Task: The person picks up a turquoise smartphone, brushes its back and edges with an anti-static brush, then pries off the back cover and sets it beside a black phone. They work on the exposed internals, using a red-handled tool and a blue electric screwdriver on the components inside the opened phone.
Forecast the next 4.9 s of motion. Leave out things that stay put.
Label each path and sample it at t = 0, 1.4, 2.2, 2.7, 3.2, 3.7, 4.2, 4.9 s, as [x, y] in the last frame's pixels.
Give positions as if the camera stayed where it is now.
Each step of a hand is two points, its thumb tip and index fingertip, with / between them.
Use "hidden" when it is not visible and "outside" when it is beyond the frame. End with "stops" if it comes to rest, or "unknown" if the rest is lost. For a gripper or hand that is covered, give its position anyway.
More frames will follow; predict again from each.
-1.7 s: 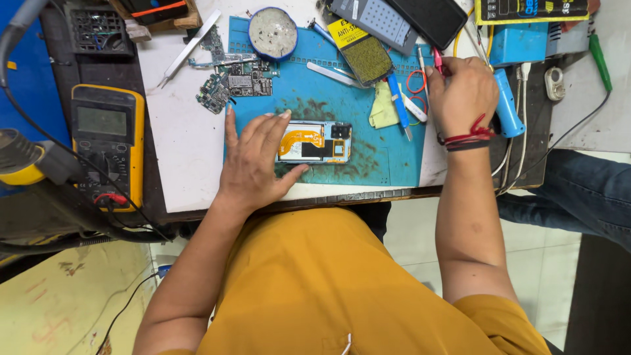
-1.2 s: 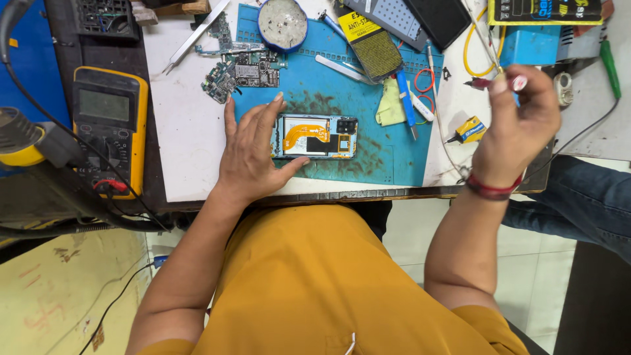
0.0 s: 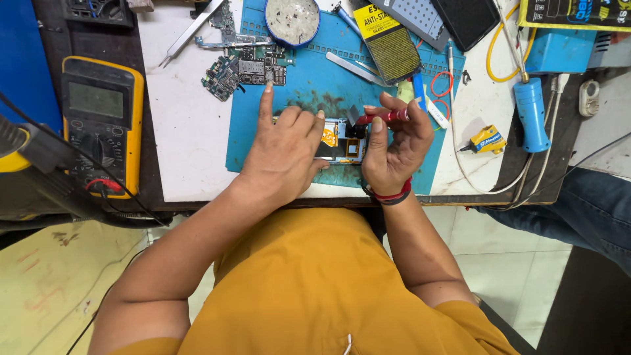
opened turquoise smartphone: [325, 139] [328, 147] [317, 139] stops
red-handled precision screwdriver: [383, 117] [358, 119] [360, 111] [360, 107] [349, 110] [347, 114] [351, 112] [342, 115]
small translucent plastic cap: [354, 116] hidden [343, 99] [332, 74] stops
left hand: [325, 167]/[321, 113] [342, 128]/[345, 118] [335, 88]/[327, 69] [331, 158]/[330, 149] [338, 186]/[341, 173] [334, 186]/[334, 179] [270, 153]/[265, 145] [262, 133]/[257, 125]
right hand: [377, 122]/[413, 102] [361, 118]/[373, 108] [355, 115]/[367, 97] [361, 114]/[359, 99] [355, 111]/[356, 94] [354, 114]/[353, 100] [342, 112]/[354, 92] [329, 119]/[344, 101]

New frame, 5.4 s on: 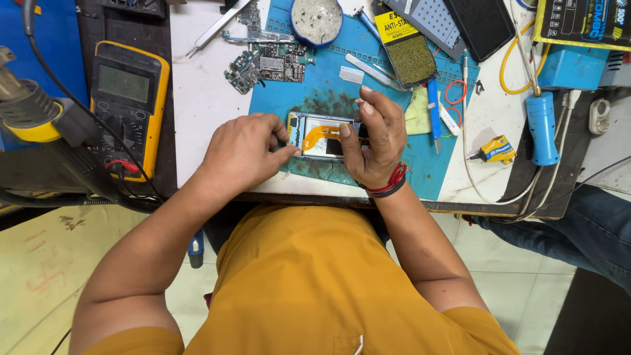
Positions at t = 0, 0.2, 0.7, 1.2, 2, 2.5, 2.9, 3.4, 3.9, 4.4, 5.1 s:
opened turquoise smartphone: [327, 137] [328, 137] [324, 130] [322, 125] stops
red-handled precision screwdriver: [360, 112] [360, 113] [349, 109] [346, 108] [328, 103] stops
left hand: [295, 154]/[279, 141] [292, 149]/[279, 142] [288, 126]/[277, 125] [296, 157]/[287, 128] [305, 157]/[289, 100] [297, 150]/[288, 114] [300, 151]/[288, 102] [299, 150]/[293, 107] [300, 150]/[287, 116] [301, 149]/[289, 114] [304, 150]/[294, 104]
right hand: [344, 119]/[362, 100] [344, 120]/[362, 102] [342, 115]/[350, 103] [348, 110]/[358, 96] [331, 113]/[336, 100] stops

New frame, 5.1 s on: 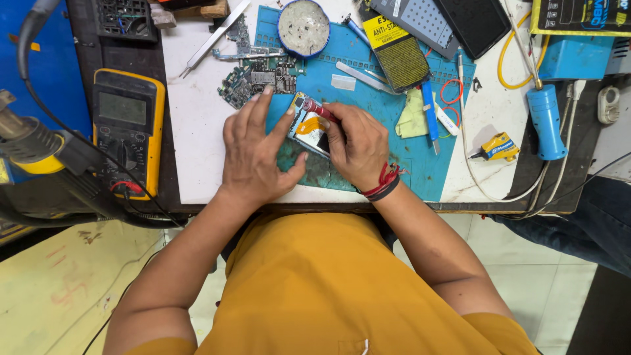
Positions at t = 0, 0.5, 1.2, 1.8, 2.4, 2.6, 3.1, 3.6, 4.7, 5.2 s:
opened turquoise smartphone: [317, 131] [336, 137] [327, 139] stops
red-handled precision screwdriver: [317, 109] [403, 98] [387, 119] [372, 129] [377, 129] [376, 128] [377, 126] [364, 136] [361, 127] [360, 130]
left hand: [303, 158]/[290, 114] [328, 169]/[320, 107] [340, 172]/[337, 154] [349, 188]/[347, 172] unknown
right hand: [324, 119]/[327, 108] [383, 101]/[394, 90] [369, 120]/[410, 94] [363, 131]/[389, 120] [364, 130]/[396, 117] [363, 129]/[395, 116] [365, 128]/[399, 112] [352, 141]/[374, 139] [366, 126]/[368, 119] [371, 125]/[371, 117]

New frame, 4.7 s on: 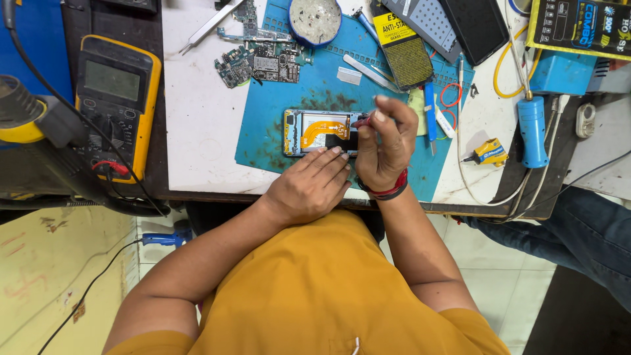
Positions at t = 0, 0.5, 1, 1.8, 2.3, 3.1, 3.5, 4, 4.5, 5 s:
red-handled precision screwdriver: [366, 121] [365, 124] [368, 121] [366, 121] [361, 118] [365, 123] [371, 121] [392, 133] [405, 143] [392, 147]
right hand: [369, 122]/[375, 113] [375, 121]/[378, 112] [379, 122]/[384, 108] [372, 118]/[376, 108] [353, 123]/[364, 114] [372, 124]/[376, 113] [376, 122]/[391, 105] [404, 136]/[434, 117] [411, 146]/[440, 132] [389, 151]/[408, 146]

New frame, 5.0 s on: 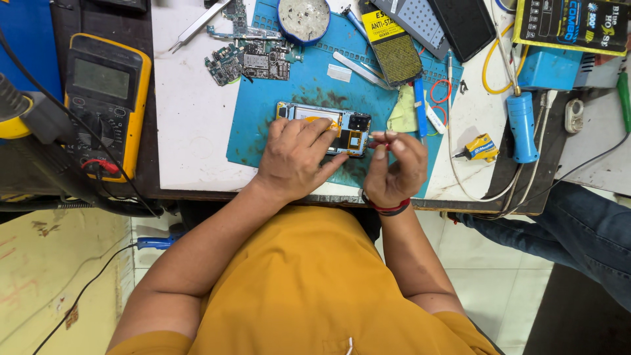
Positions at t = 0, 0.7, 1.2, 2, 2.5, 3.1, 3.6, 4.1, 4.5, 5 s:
red-handled precision screwdriver: [383, 142] [381, 140] [381, 138] [386, 137] [392, 130] [372, 136] [272, 79] [270, 84] stops
blue corded electric screwdriver: [523, 127] [523, 127] [523, 127] [523, 127] [523, 127] [523, 127] [520, 113] [464, 171] [410, 181] [413, 186]
left hand: [343, 158]/[332, 131] [345, 161]/[338, 111] [345, 158]/[336, 103] [344, 157]/[334, 106] [344, 157]/[334, 106] [334, 152]/[335, 142] [245, 108]/[244, 98] [319, 160]/[307, 114] [343, 161]/[341, 116] [341, 165]/[347, 134]
right hand: [379, 147]/[397, 140] [393, 134]/[395, 122] [391, 135]/[397, 120] [395, 134]/[404, 119] [391, 135]/[406, 118] [377, 138]/[407, 116] [502, 119]/[540, 106] [470, 167]/[460, 155] [394, 188]/[418, 171] [397, 188]/[418, 174]

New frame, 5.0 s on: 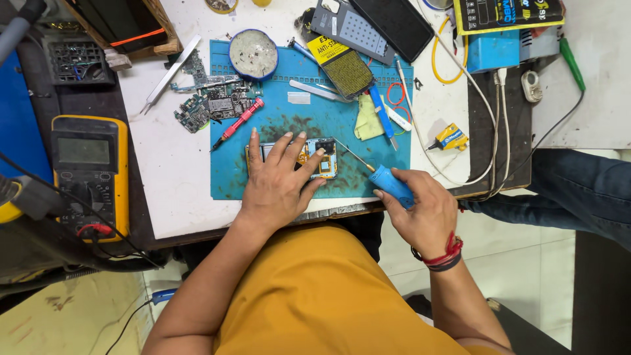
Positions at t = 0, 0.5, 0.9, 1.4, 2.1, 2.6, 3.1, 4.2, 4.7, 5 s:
blue corded electric screwdriver: [392, 186] [393, 189] [396, 185] [391, 190] [391, 191] [390, 191] [391, 191] [378, 184] [362, 176] [383, 187]
right hand: [379, 192]/[394, 174] [381, 193]/[396, 177] [385, 189]/[404, 170] [381, 195]/[396, 175] [379, 196]/[393, 176] [380, 197]/[391, 176] [380, 197]/[394, 176] [364, 186]/[380, 169] [355, 182]/[369, 164] [371, 191]/[388, 172]

